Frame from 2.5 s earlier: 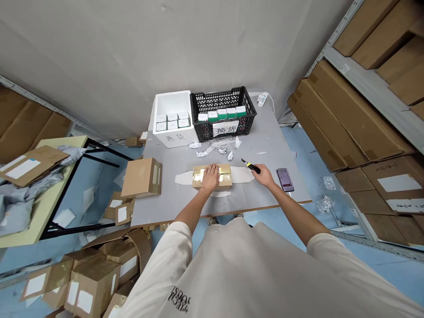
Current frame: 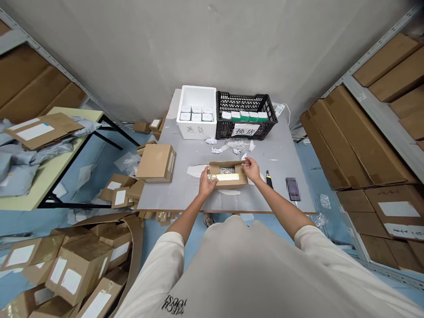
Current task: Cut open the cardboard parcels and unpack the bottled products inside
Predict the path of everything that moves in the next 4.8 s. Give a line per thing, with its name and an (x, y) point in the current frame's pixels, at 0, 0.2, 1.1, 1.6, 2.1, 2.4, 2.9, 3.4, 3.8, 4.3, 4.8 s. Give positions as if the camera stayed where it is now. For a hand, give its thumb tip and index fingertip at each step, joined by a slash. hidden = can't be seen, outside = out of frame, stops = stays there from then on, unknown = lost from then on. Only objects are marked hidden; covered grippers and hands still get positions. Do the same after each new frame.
clear bubble wrap piece: (227, 170) (227, 170) (227, 170) (227, 170) (227, 170) (227, 170) (227, 170) (217, 175) (216, 178) stops
left hand: (217, 180)/(208, 166) (217, 180)/(211, 169) (220, 191)/(227, 183) (216, 190)/(214, 173) (217, 190)/(217, 163) stops
right hand: (244, 165)/(245, 158) (241, 164)/(240, 158) (236, 173)/(236, 162) (235, 174)/(236, 162) (236, 174)/(237, 162) (252, 170)/(252, 158) (253, 171)/(249, 167) (221, 174)/(220, 175) (222, 177)/(222, 178) (222, 178)/(219, 171) (220, 180)/(219, 173)

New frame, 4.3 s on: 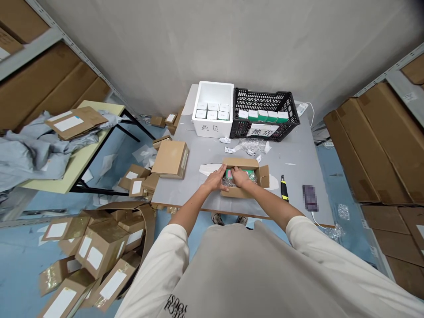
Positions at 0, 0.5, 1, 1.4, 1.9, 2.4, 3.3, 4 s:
clear bubble wrap piece: (229, 182) (229, 182) (229, 182) (233, 183) (238, 184) (238, 179) (280, 145) (260, 162)
green and white product box: (242, 177) (242, 178) (243, 176) (238, 175) (239, 168) (243, 161) (303, 145) (286, 166)
left hand: (228, 191)/(227, 164) (227, 192)/(227, 164) (227, 192)/(227, 164) (227, 191)/(227, 165) (228, 191)/(229, 165) (223, 183)/(228, 166) (222, 177)/(227, 171) (226, 176)/(227, 171)
right hand: (234, 180)/(232, 172) (232, 182)/(231, 174) (234, 183)/(228, 172) (237, 181)/(235, 173) (241, 175)/(241, 163) (244, 169)/(248, 161) (300, 146)/(310, 145) (284, 169)/(295, 165)

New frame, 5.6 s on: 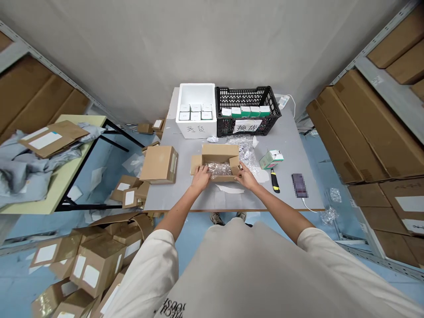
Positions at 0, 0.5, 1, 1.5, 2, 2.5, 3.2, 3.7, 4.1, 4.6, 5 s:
small taped cardboard parcel: (219, 165) (199, 157) stops
clear bubble wrap piece: (248, 155) (248, 155) (249, 155) (242, 154) (228, 140) (198, 156) (200, 155) (197, 152) stops
green and white product box: (272, 159) (272, 159) (272, 159) (272, 159) (272, 159) (272, 159) (272, 159) (272, 159) (271, 159) (268, 158) (259, 163)
left hand: (210, 178)/(211, 179) (193, 171)/(196, 155) (209, 165)/(211, 156) (242, 162)/(245, 156) (241, 151)/(236, 137) (201, 162)/(197, 149) (199, 158)/(202, 152) (247, 157)/(251, 153) (277, 160)/(276, 151) (278, 160)/(277, 155) (263, 168)/(263, 154)
right hand: (236, 178)/(237, 179) (215, 166)/(215, 166) (233, 161)/(233, 158) (252, 162)/(251, 158) (243, 144)/(237, 139) (205, 156)/(200, 153) (209, 155)/(206, 157) (257, 151)/(253, 149) (286, 156)/(285, 152) (280, 157)/(278, 155) (271, 162)/(266, 161)

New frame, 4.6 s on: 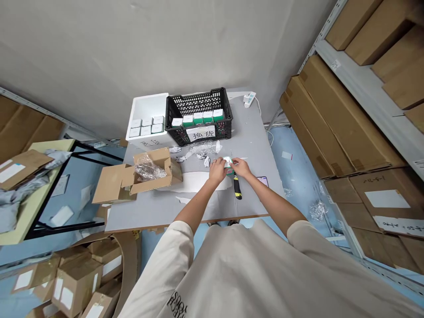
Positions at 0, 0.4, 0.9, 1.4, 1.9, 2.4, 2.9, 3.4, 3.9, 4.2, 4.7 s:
green and white product box: (228, 164) (219, 170) (214, 178) (212, 180) (217, 170) (211, 179) (210, 180) stops
left hand: (226, 168)/(227, 163) (213, 178)/(212, 164) (204, 192)/(202, 181) (220, 179)/(218, 165) (216, 177)/(210, 161) (209, 187)/(204, 169) (208, 188)/(201, 168) (208, 188)/(201, 168) (208, 186)/(210, 172) (208, 187)/(211, 178) (207, 187)/(202, 182)
right hand: (231, 164)/(230, 162) (221, 171)/(217, 170) (224, 178)/(223, 175) (229, 175)/(227, 172) (221, 173)/(220, 163) (214, 185)/(212, 172) (213, 185)/(208, 176) (213, 168)/(213, 163) (210, 179)/(209, 173) (218, 175)/(214, 168) (209, 182)/(212, 179)

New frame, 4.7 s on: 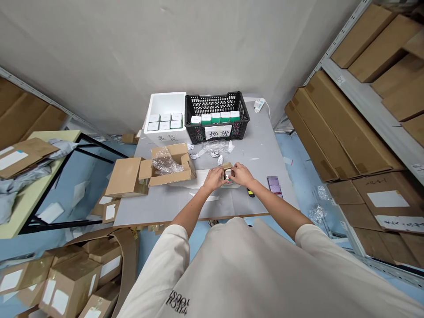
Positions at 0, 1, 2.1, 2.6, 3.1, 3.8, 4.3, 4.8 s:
white bottle: (228, 174) (228, 172) (247, 157) (241, 157) (240, 154) (238, 156) (236, 155) (234, 151)
left hand: (227, 182)/(224, 177) (225, 182)/(224, 164) (228, 179)/(226, 165) (244, 167)/(239, 156) (239, 160)/(235, 152) (239, 163)/(234, 152) (237, 161)/(232, 150) (234, 155)/(231, 149)
right hand: (230, 177)/(232, 174) (227, 175)/(231, 169) (252, 151)/(254, 148) (248, 148)/(248, 143) (243, 157)/(240, 152) (240, 156)/(242, 154) (239, 156)/(240, 153) (239, 154)/(241, 149)

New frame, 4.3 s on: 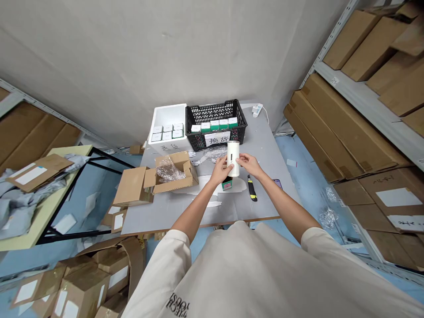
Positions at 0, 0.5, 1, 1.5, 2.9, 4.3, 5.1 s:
white bottle: (233, 159) (231, 156) (229, 157) (227, 156) (228, 158) (226, 170) (228, 179)
left hand: (235, 165)/(230, 155) (230, 159)/(228, 154) (225, 153)/(228, 158) (228, 157)/(226, 154) (225, 176)/(218, 169) (218, 181)/(215, 173) (217, 182)/(214, 172)
right hand: (236, 160)/(238, 157) (235, 158)/(238, 153) (234, 156)/(232, 152) (233, 163)/(231, 154) (230, 155)/(234, 143) (227, 172)/(223, 158) (228, 185)/(226, 174)

